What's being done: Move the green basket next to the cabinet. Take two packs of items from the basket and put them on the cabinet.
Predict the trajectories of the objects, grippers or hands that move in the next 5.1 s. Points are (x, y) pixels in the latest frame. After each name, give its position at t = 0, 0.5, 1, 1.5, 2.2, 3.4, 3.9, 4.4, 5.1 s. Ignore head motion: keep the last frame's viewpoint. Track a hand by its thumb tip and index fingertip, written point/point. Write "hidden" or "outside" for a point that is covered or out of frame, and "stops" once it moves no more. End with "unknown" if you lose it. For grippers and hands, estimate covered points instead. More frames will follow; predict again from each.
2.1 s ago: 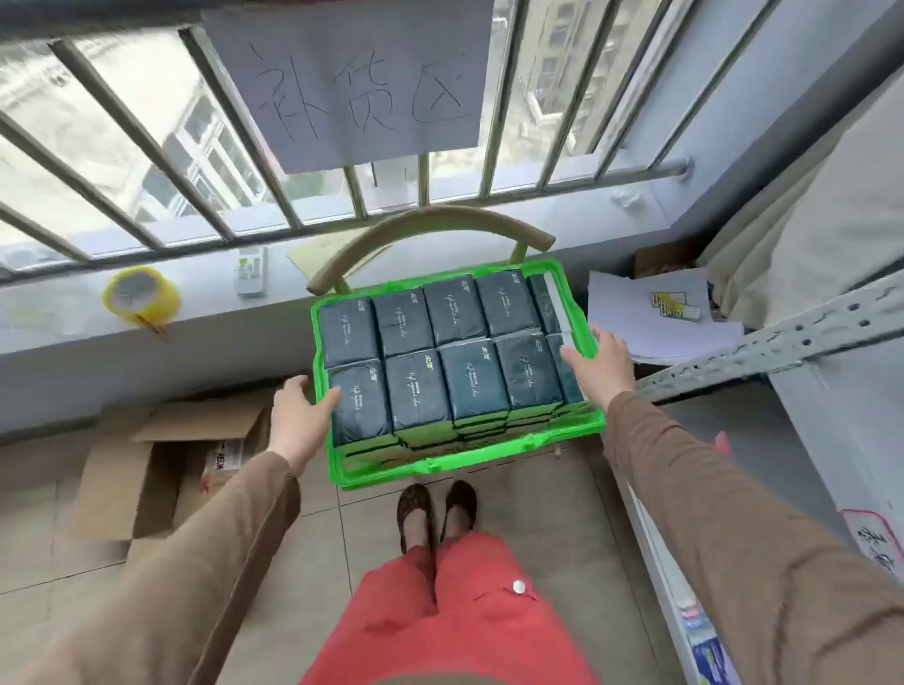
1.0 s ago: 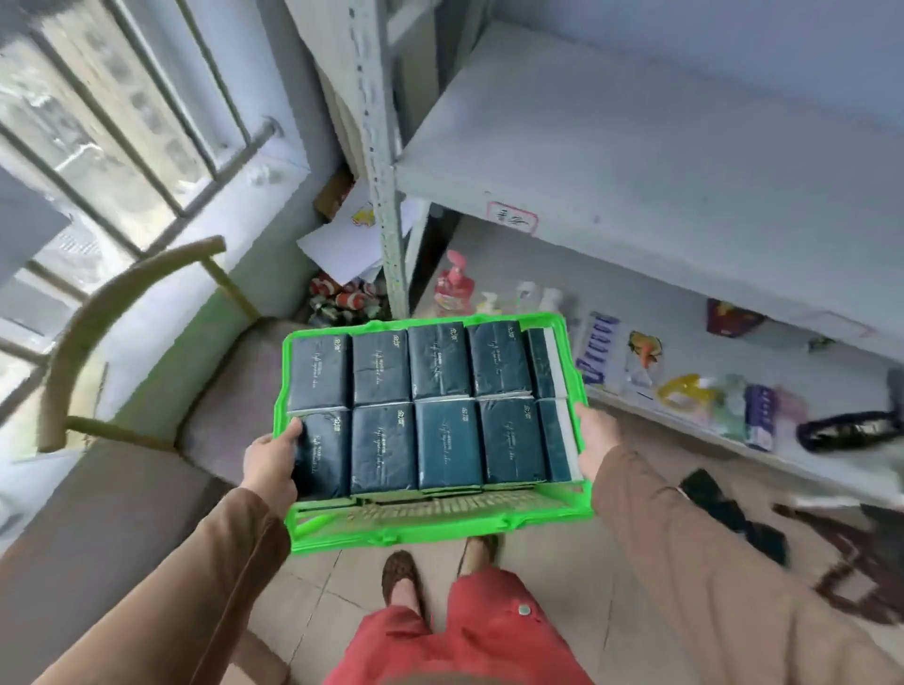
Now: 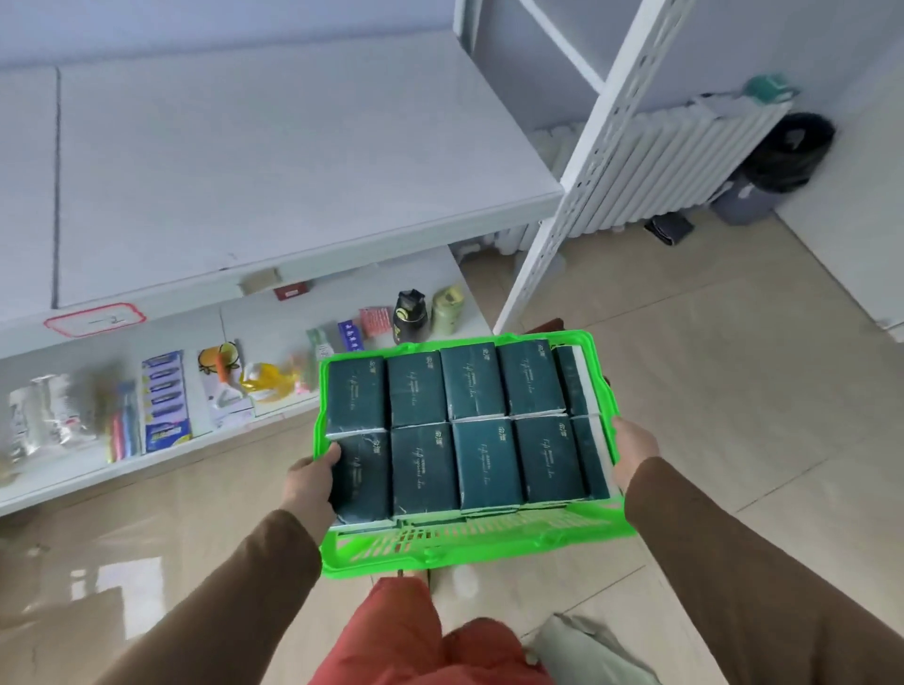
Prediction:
green plastic basket: (473, 449) (550, 392) (552, 381) (555, 361) stops
dark green tissue pack: (356, 395) (356, 395) (356, 395) (356, 395) (504, 351) outside outside outside outside
dark green tissue pack: (417, 388) (417, 388) (417, 388) (417, 388) (530, 322) outside outside outside outside
left hand: (343, 447)/(341, 455) (479, 392)/(476, 394) (502, 391)/(500, 393) (498, 359)/(473, 331) (511, 368)/(490, 328) outside outside outside outside
right hand: (608, 433)/(621, 432) (657, 336)/(672, 340) (644, 317)/(642, 324) (534, 340)/(528, 342) (529, 336)/(540, 346) outside outside outside outside

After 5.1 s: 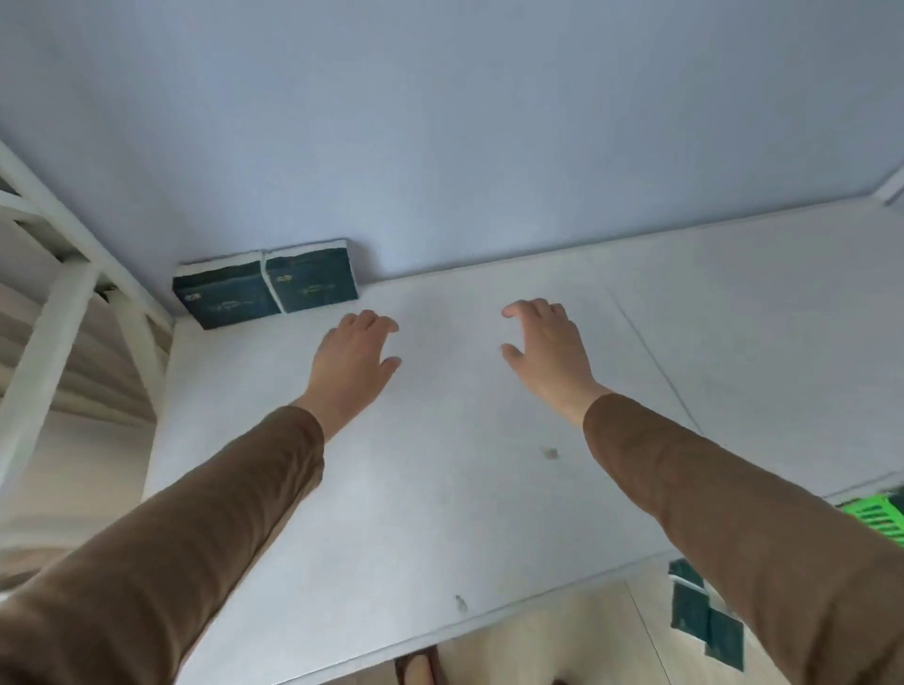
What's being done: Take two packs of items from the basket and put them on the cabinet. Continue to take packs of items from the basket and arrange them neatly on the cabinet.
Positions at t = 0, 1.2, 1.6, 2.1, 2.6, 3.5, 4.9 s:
dark green tissue pack: outside outside outside outside outside (329, 416) (216, 320)
dark green tissue pack: outside outside outside outside outside (457, 344) (321, 306)
left hand: (396, 356)/(392, 326) outside outside outside outside (314, 440)/(287, 403) (333, 351)/(325, 316)
right hand: (507, 344)/(509, 315) outside outside outside outside (503, 364)/(507, 338) (446, 359)/(447, 325)

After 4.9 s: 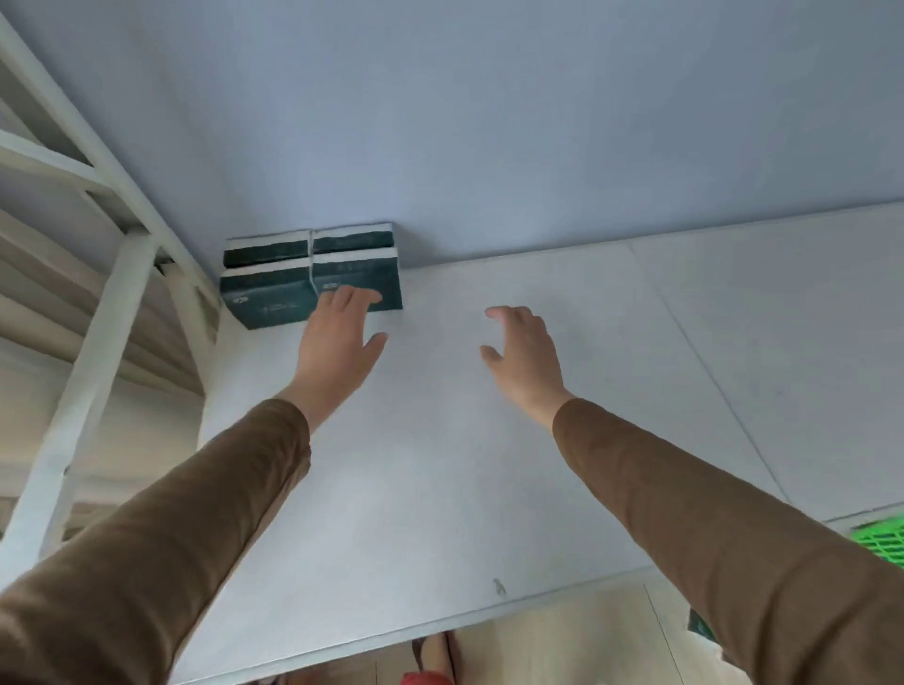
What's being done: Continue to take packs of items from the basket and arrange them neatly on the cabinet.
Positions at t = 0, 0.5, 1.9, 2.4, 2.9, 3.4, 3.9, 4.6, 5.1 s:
dark green tissue pack: outside outside outside outside outside (609, 562) (305, 389) (276, 319) (275, 324)
dark green tissue pack: outside outside outside outside outside (793, 517) (444, 358) (364, 307) (363, 307)
left hand: (381, 333)/(373, 298) (858, 522)/(859, 475) outside outside outside (599, 609)/(579, 574) (283, 408)/(256, 378) (255, 327)/(237, 299) (452, 375)/(444, 339)
right hand: (490, 347)/(492, 313) outside outside outside outside (797, 525)/(798, 487) (471, 372)/(479, 352) (392, 324)/(402, 312) (553, 387)/(558, 350)

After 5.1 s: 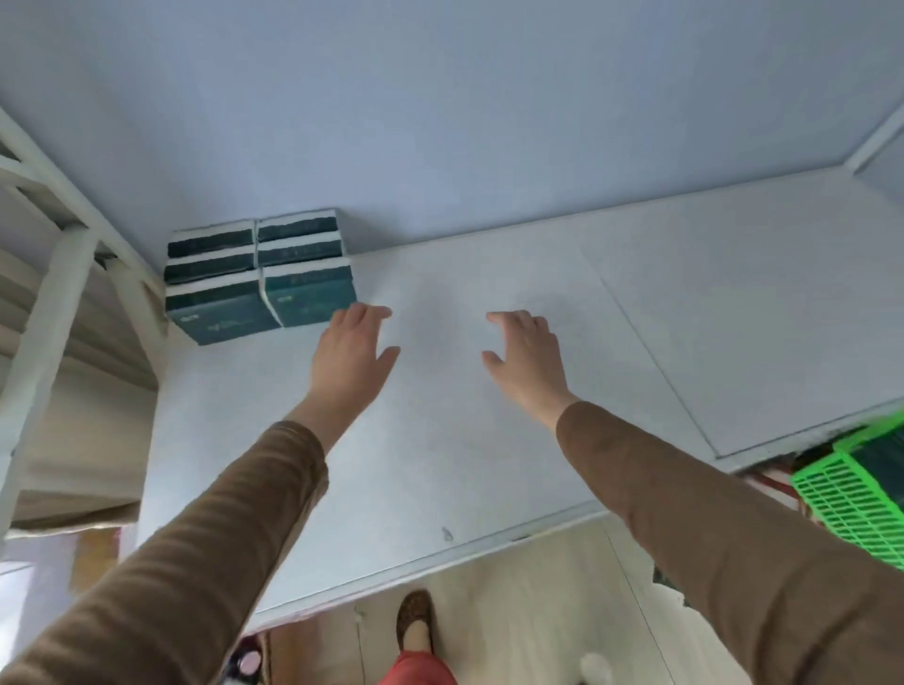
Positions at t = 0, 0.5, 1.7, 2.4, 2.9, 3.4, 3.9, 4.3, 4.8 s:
dark green tissue pack: outside outside outside outside (887, 388) (514, 383) (246, 365) (221, 343) (255, 334)
dark green tissue pack: outside outside outside outside outside (668, 356) (372, 326) (313, 319) (319, 318)
left hand: (393, 345)/(384, 312) (837, 484)/(835, 447) outside outside outside (532, 424)/(501, 392) (230, 387)/(205, 360) (191, 354)/(176, 324) (232, 344)/(203, 297)
right hand: (489, 351)/(493, 317) outside outside outside outside (695, 387)/(703, 360) (407, 342)/(422, 321) (348, 334)/(358, 321) (372, 338)/(390, 305)

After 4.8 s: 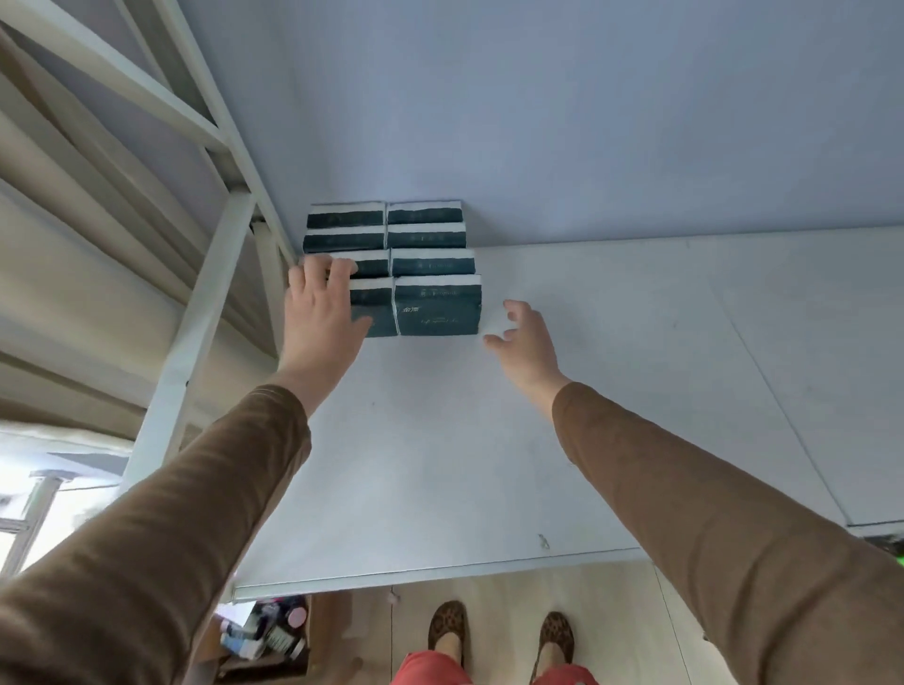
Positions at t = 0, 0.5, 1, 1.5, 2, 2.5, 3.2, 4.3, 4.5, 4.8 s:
dark green tissue pack: outside outside outside outside outside outside outside (353, 363) (352, 348) (354, 340)
dark green tissue pack: outside outside outside outside outside outside outside (464, 358) (446, 339) (440, 336)
left hand: (362, 319)/(348, 271) (768, 452)/(774, 415) outside outside outside outside outside (327, 373)/(310, 336) (326, 356)/(316, 320) (325, 350)/(318, 317)
right hand: (488, 334)/(507, 304) (844, 492)/(851, 455) outside outside outside outside outside (486, 374)/(509, 359) (474, 362)/(491, 353) (457, 357)/(462, 335)

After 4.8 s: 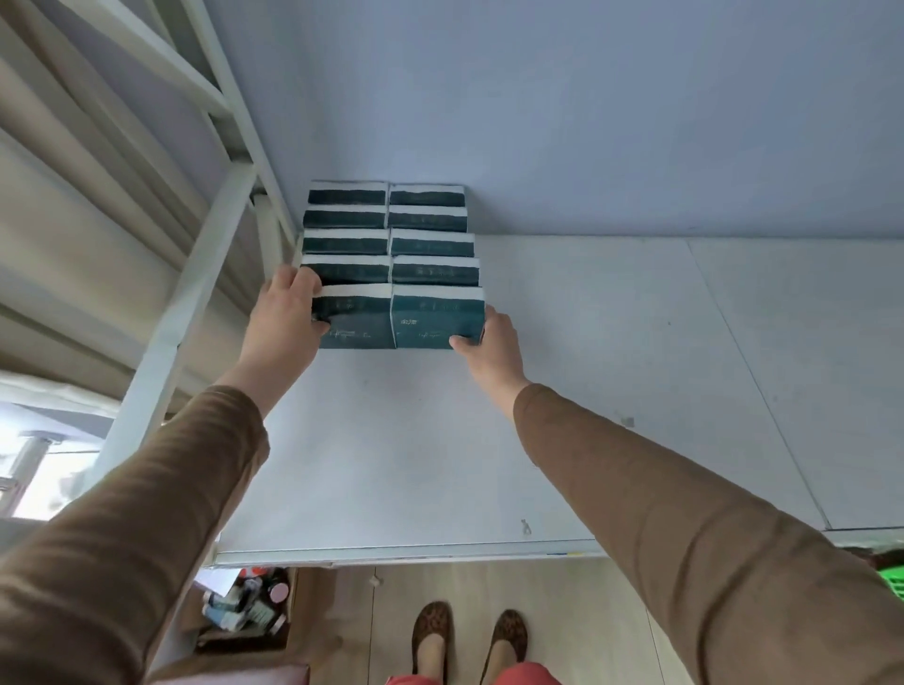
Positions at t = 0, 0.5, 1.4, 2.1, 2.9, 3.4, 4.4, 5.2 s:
dark green tissue pack: outside outside outside outside outside outside (376, 384) (352, 350)
dark green tissue pack: outside outside outside outside outside outside (486, 373) (439, 346)
left hand: (323, 326)/(318, 292) (476, 353)/(486, 303) outside outside outside outside (371, 407)/(350, 367) (328, 367)/(313, 320)
right hand: (454, 341)/(461, 320) (574, 375)/(587, 337) outside outside outside outside (534, 399)/(544, 370) (455, 372)/(465, 347)

